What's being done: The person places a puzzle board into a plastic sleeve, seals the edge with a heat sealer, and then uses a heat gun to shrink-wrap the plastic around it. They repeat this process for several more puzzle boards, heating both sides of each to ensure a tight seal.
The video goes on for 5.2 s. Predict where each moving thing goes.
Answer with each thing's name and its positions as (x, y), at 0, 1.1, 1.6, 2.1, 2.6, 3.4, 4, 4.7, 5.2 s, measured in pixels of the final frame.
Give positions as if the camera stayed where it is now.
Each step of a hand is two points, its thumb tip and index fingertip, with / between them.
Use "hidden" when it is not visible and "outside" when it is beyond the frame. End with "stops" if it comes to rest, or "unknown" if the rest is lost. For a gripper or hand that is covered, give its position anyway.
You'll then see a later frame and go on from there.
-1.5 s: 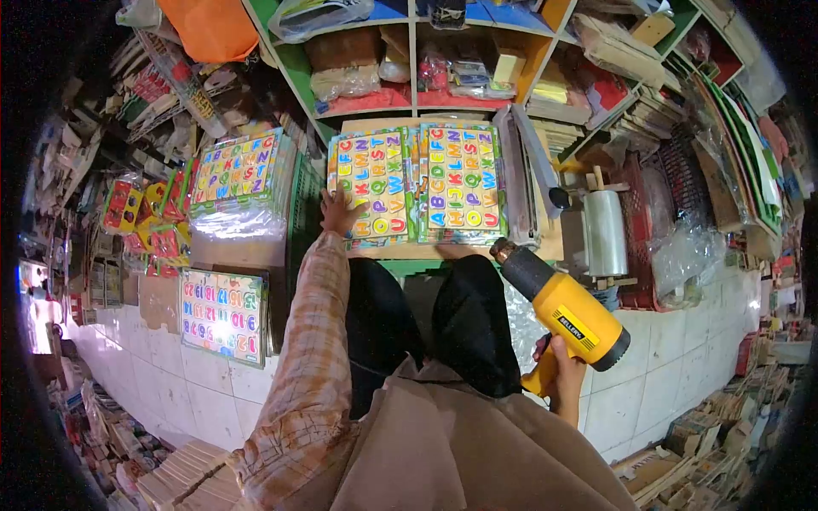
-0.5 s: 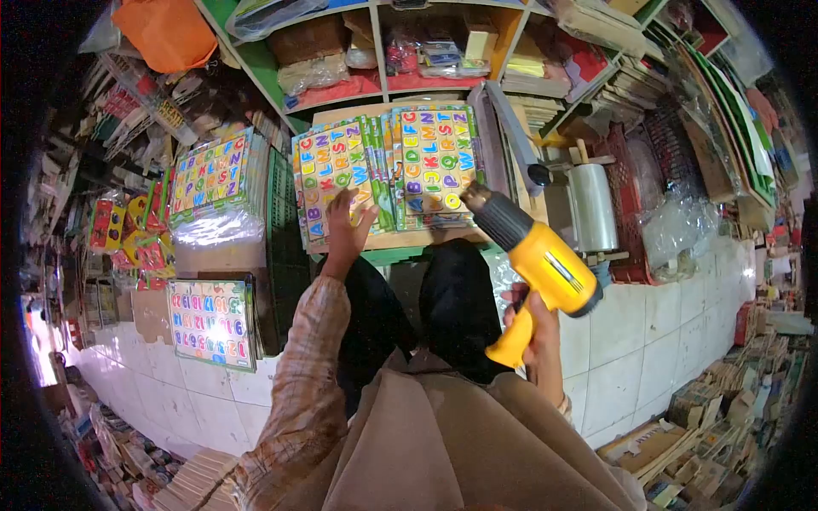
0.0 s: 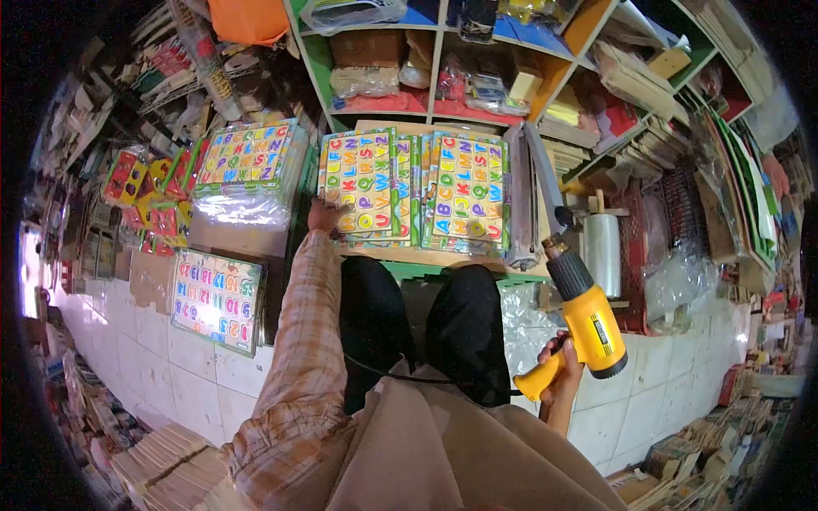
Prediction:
yellow and black heat gun: (587, 319) (628, 300) (592, 253) (574, 210) (572, 206) (569, 191) stops
plastic-wrapped alphabet puzzle board: (359, 184) (361, 186) (355, 185) (351, 197) (349, 183) (407, 364) (423, 337) (425, 335) (428, 331)
thin needle-like tool: hidden hidden hidden hidden hidden hidden hidden (514, 28) (504, 111)
left hand: (350, 206)/(325, 195) (356, 225)/(343, 209) (349, 225)/(341, 213) (346, 223)/(344, 222) (317, 206)/(319, 200) (389, 342)/(386, 287) (410, 314)/(408, 287) (445, 356)/(445, 313) (443, 354)/(442, 313)
right hand: (567, 339)/(560, 332) (591, 341)/(593, 314) (565, 277)/(563, 264) (552, 238)/(551, 234) (544, 247)/(557, 235) (548, 229)/(554, 222) (565, 230)/(578, 218) (521, 35)/(527, 43) (500, 176)/(497, 174)

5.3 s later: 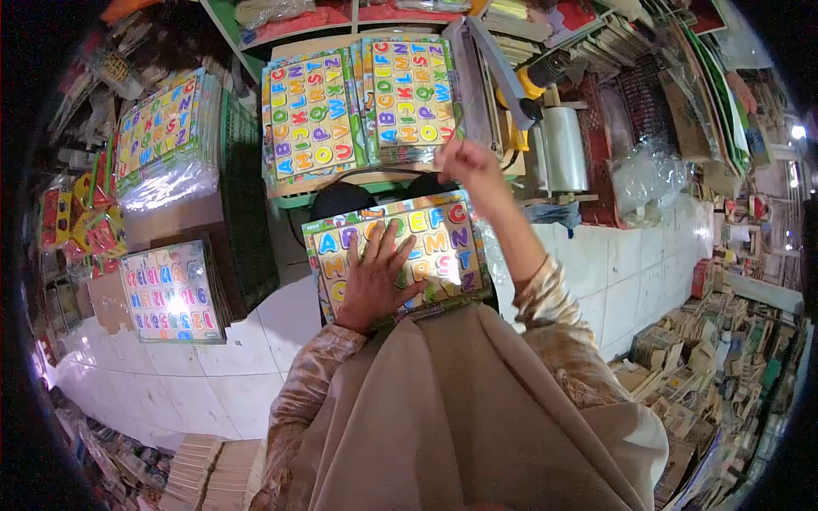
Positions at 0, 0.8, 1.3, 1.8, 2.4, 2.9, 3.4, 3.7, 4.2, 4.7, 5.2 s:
thin needle-like tool: (448, 24) (432, 233) (419, 236) (410, 243) (399, 244) (360, 133) (333, 120) (326, 121) (320, 111) (319, 100) (323, 88)
left hand: (425, 282)/(412, 238) (428, 290)/(417, 246) (426, 292)/(416, 249) (422, 293)/(406, 254) (413, 285)/(397, 251) (337, 143)/(323, 113) (324, 146)/(308, 115) stops
right hand: (443, 157)/(448, 159) (435, 232)/(439, 227) (422, 236)/(424, 231) (414, 237)/(415, 233) (406, 236)/(408, 229) (364, 130)/(363, 128) (336, 124)/(336, 120) (334, 125)/(332, 121) (323, 111)/(321, 108) (323, 102)/(323, 100) (328, 86)/(327, 83)

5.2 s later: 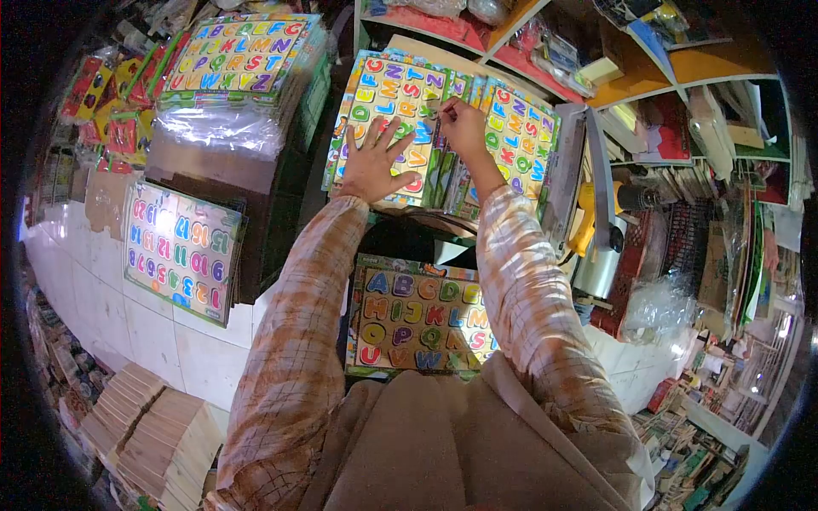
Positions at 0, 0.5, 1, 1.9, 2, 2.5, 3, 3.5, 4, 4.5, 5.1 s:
plastic-wrapped alphabet puzzle board: (421, 318) (421, 318) (421, 318) (402, 117) (405, 125) (413, 127) stops
thin needle-like tool: (438, 112) (474, 121) (564, 273) (576, 332) (571, 324) (465, 151) (454, 135) (519, 168) (557, 279) (645, 32) hidden
left hand: (416, 176)/(413, 134) (400, 171)/(359, 118) (426, 179)/(395, 128) (374, 83)/(359, 75) (390, 101)/(370, 78) (431, 153)/(431, 115) unknown
right hand: (444, 113)/(445, 110) (479, 122)/(480, 122) (550, 266)/(546, 256) (563, 318)/(559, 311) (557, 310)/(553, 303) (475, 153)/(471, 149) (460, 137)/(457, 133) (510, 199)/(510, 183) (557, 292)/(557, 275) (637, 37)/(641, 40) (483, 222)/(483, 180)

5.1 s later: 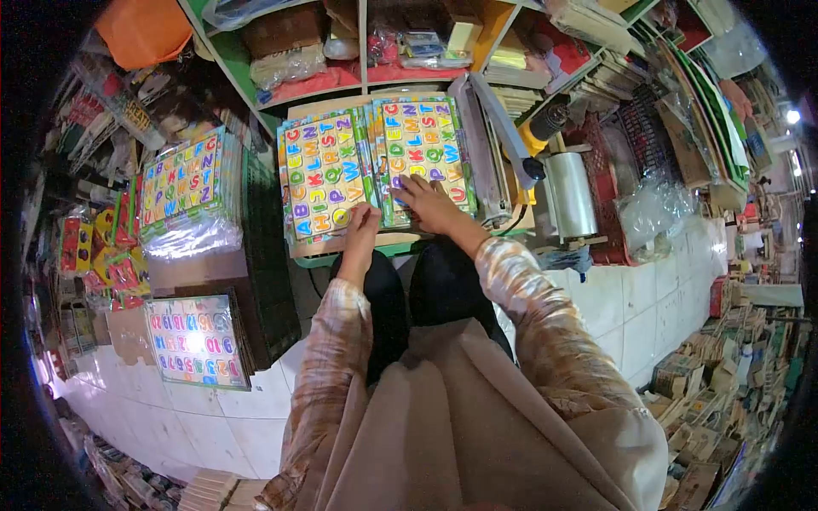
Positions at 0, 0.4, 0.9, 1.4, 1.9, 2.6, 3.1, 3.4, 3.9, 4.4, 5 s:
yellow and black heat gun: (533, 137) (533, 137) (533, 137) (533, 137) (533, 137) (578, 174) (655, 253) (583, 275) (493, 333) (460, 357) (483, 271)
plastic-wrapped alphabet puzzle board: (422, 151) (422, 151) (422, 148) (419, 138) (401, 316) (418, 305) (312, 254) (259, 244) (298, 222) (278, 219) (278, 252)
left hand: (375, 212)/(374, 205) (394, 199)/(380, 198) (401, 180)/(368, 183) (397, 168)/(389, 161) (325, 332)/(334, 310) (392, 285)/(390, 257) (285, 285)/(286, 241) (263, 294)/(293, 283) (289, 285)/(323, 278) (283, 273)/(313, 266) (293, 304)/(320, 289)
right hand: (416, 220)/(394, 187) (420, 223)/(404, 189) (418, 221)/(405, 186) (419, 214)/(411, 171) (557, 200)/(551, 202) (589, 196)/(560, 200) (618, 274)/(626, 254) (564, 321)/(559, 289) (495, 376)/(507, 336) (475, 387)/(474, 355) (487, 327)/(484, 305)

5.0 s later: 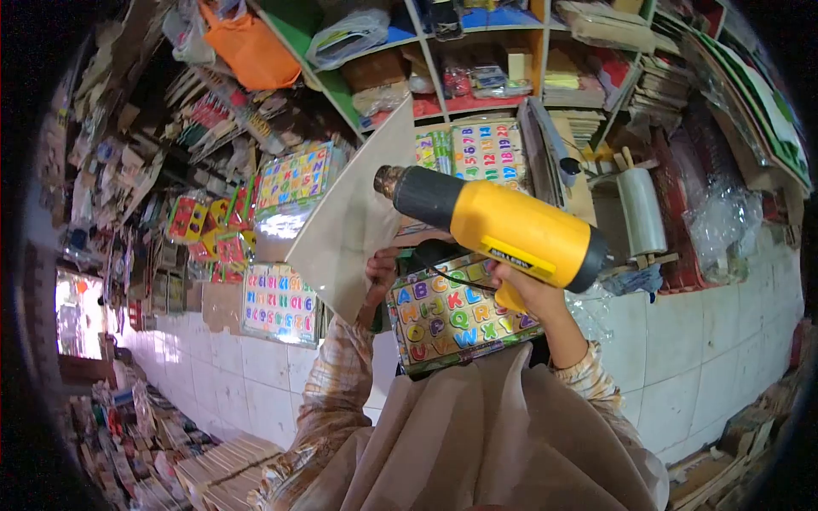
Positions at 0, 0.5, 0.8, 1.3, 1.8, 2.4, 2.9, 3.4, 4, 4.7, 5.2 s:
yellow and black heat gun: (492, 224) (519, 169) (481, 256) (490, 231) (505, 206) (514, 193) (508, 249) (491, 277) (517, 245) (524, 224) (460, 211)
plastic-wrapped alphabet puzzle board: (357, 215) (348, 227) (332, 223) (333, 220) (330, 228) (326, 242) (300, 218) (347, 192) (346, 214) (365, 257) (365, 243)
left hand: (358, 247)/(380, 240) (354, 255)/(385, 242) (350, 256)/(368, 248) (347, 252)/(370, 239) (343, 256)/(382, 242) (333, 270)/(372, 254) (317, 250)/(336, 229) (326, 227)/(314, 218) (314, 244)/(300, 231) (313, 258)/(305, 233) (312, 243)/(308, 218)
right hand: (492, 269)/(493, 252) (511, 209)/(511, 201) (492, 299)/(492, 270) (490, 269)/(492, 258) (507, 237)/(505, 232) (516, 231)/(512, 229) (508, 286)/(504, 278) (488, 315)/(489, 306) (516, 278)/(514, 274) (528, 254)/(525, 251) (474, 247)/(474, 238)

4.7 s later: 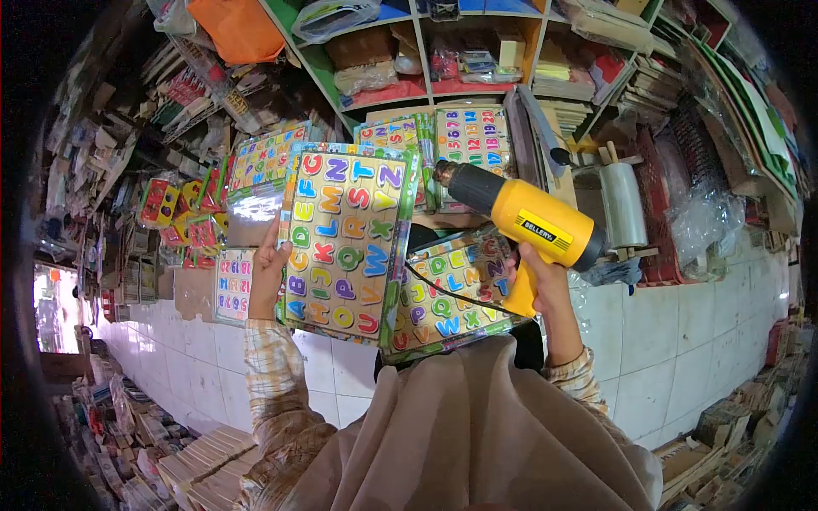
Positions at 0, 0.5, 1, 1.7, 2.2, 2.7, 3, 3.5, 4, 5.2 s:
yellow and black heat gun: (521, 215) (462, 196) (431, 269) (542, 223) (553, 224) (663, 236) (720, 237) (594, 249) (508, 201) (436, 305)
plastic-wrapped alphabet puzzle board: (346, 243) (347, 229) (311, 176) (369, 158) (395, 157) (397, 167) stops
plastic-wrapped alphabet puzzle board: (450, 291) (450, 291) (450, 291) (450, 291) (450, 291) (451, 291) (455, 299) (314, 237) (318, 236) (306, 201)
left hand: (291, 244)/(282, 217) (291, 228)/(286, 201) (270, 204)/(264, 190) (331, 156)/(333, 151) (404, 189)/(393, 162) (424, 264)/(412, 258) (443, 278)/(426, 261) (308, 250)/(329, 246) (322, 239)/(349, 262) (318, 216)/(343, 212)
right hand: (520, 245)/(517, 241) (467, 236)/(467, 226) (437, 307)/(441, 276) (531, 254)/(528, 251) (543, 254)/(541, 252) (641, 270)/(624, 237) (687, 252)/(690, 226) (600, 296)/(581, 261) (511, 240)/(501, 231) (461, 349)/(453, 333)

